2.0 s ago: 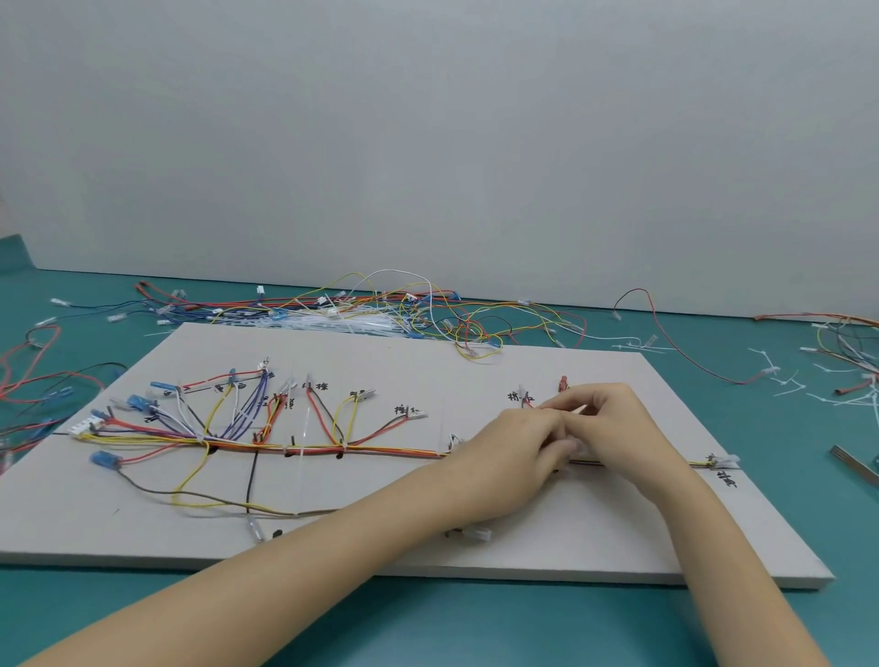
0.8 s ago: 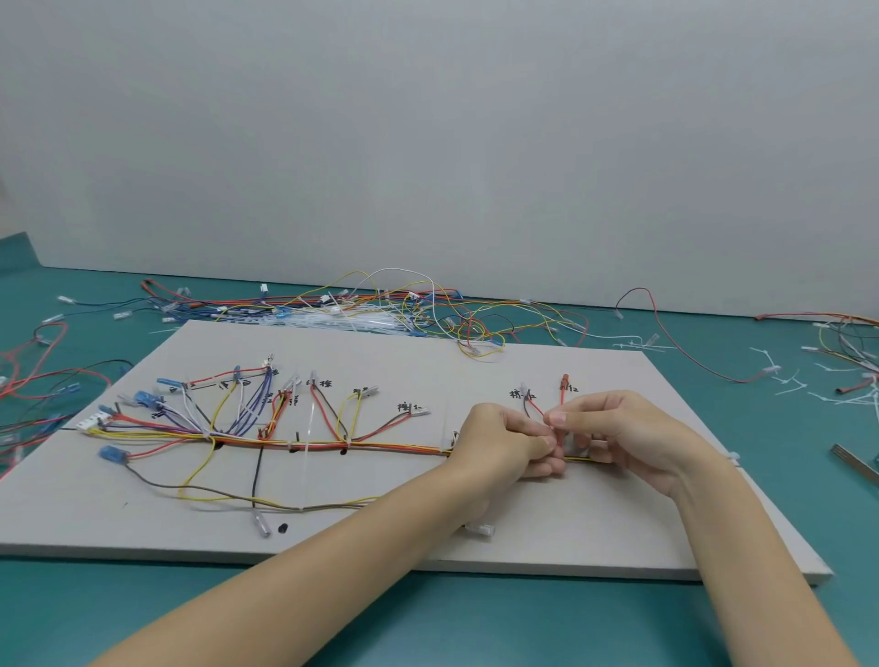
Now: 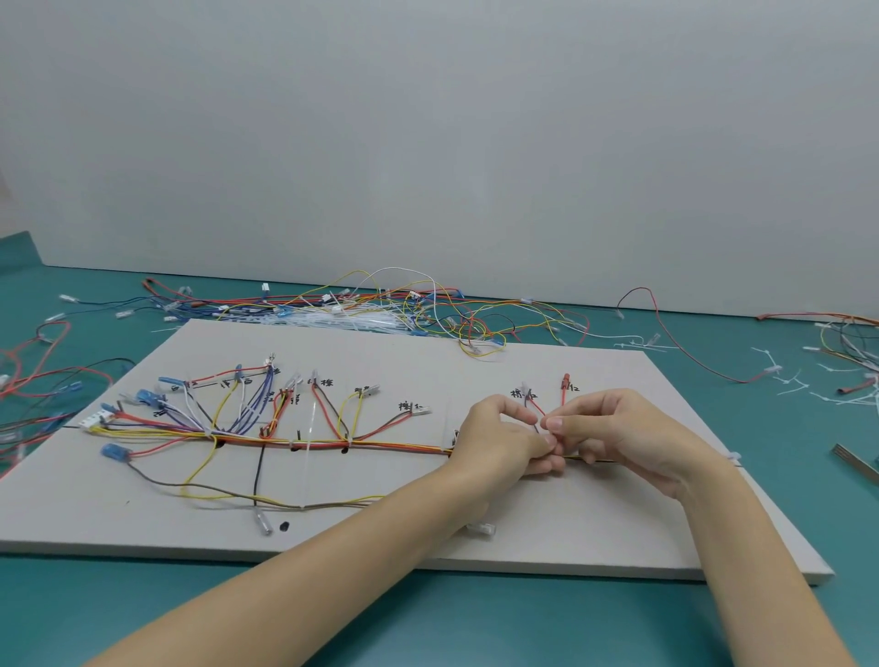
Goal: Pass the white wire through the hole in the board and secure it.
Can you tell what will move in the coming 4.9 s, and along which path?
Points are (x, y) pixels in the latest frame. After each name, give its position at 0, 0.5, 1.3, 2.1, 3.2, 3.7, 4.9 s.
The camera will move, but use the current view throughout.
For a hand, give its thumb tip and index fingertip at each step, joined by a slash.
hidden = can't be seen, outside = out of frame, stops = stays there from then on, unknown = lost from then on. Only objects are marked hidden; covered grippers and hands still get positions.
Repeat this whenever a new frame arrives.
multicolored wire harness: (347, 446) (347, 446) (347, 446) (347, 446) (347, 446) (373, 445) (328, 444)
white cable tie: (545, 428) (549, 429) (561, 432) (561, 430) (560, 438) (554, 444) hidden
left hand: (553, 439)/(535, 420) (559, 443)/(541, 423) (560, 429)/(560, 439) (548, 446)/(557, 453) (557, 450)/(549, 454) (501, 384)/(492, 388) (439, 426)/(431, 435)
right hand: (546, 429)/(542, 434) (549, 434)/(542, 439) (557, 429)/(554, 439) (558, 399)/(557, 414) (566, 403)/(562, 421) (547, 458)/(548, 453) (554, 438)/(551, 436)

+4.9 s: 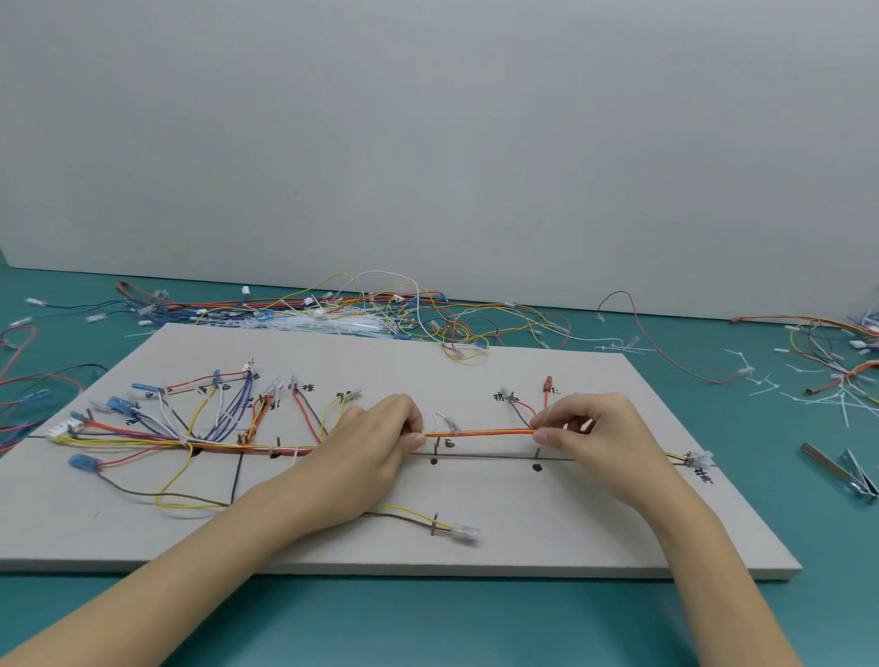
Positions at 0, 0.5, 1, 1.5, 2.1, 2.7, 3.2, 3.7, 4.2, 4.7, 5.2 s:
multicolored wire harness: (309, 450) (304, 450) (393, 440) (333, 447) (333, 447) (448, 455) (448, 452) (449, 451) (442, 428) (406, 451) (399, 410)
white marked layout board: (390, 447) (390, 447) (390, 447) (390, 447) (390, 447) (485, 456) stops
left hand: (421, 430)/(413, 439) (424, 423)/(417, 426) (428, 435)/(423, 427) (312, 468)/(308, 443) (316, 448)/(312, 450) (440, 446)/(433, 446) (438, 440)/(432, 445) (435, 438)/(433, 442) (388, 432)/(359, 365) (344, 459)/(340, 455) (344, 443)/(338, 447)
right hand: (535, 441)/(532, 439) (606, 422)/(602, 421) (655, 401)/(638, 403) (459, 432)/(450, 396) (427, 431)/(429, 443) (530, 449)/(536, 459) (518, 429)/(517, 435) (517, 421)/(508, 418) (526, 409)/(516, 383) (405, 444)/(398, 444) (397, 407)/(384, 406)

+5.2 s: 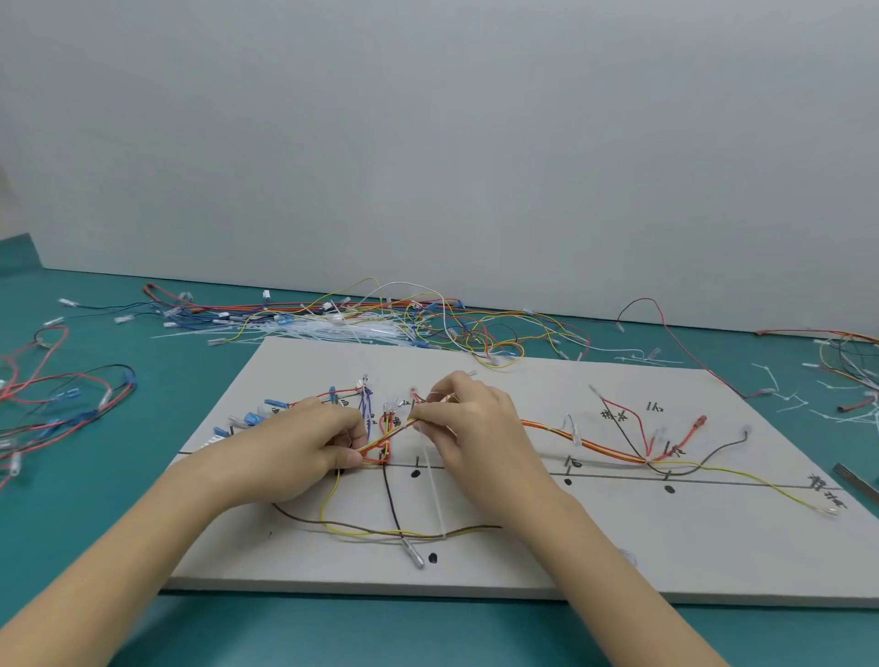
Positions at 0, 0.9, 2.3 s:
multicolored wire harness: (416, 418) (437, 370) (465, 337)
left hand: (362, 450)/(356, 454) (336, 334)/(343, 340) (496, 262)/(499, 227)
right hand: (417, 415)/(403, 414) (457, 386)/(446, 339) (447, 379)/(439, 329)

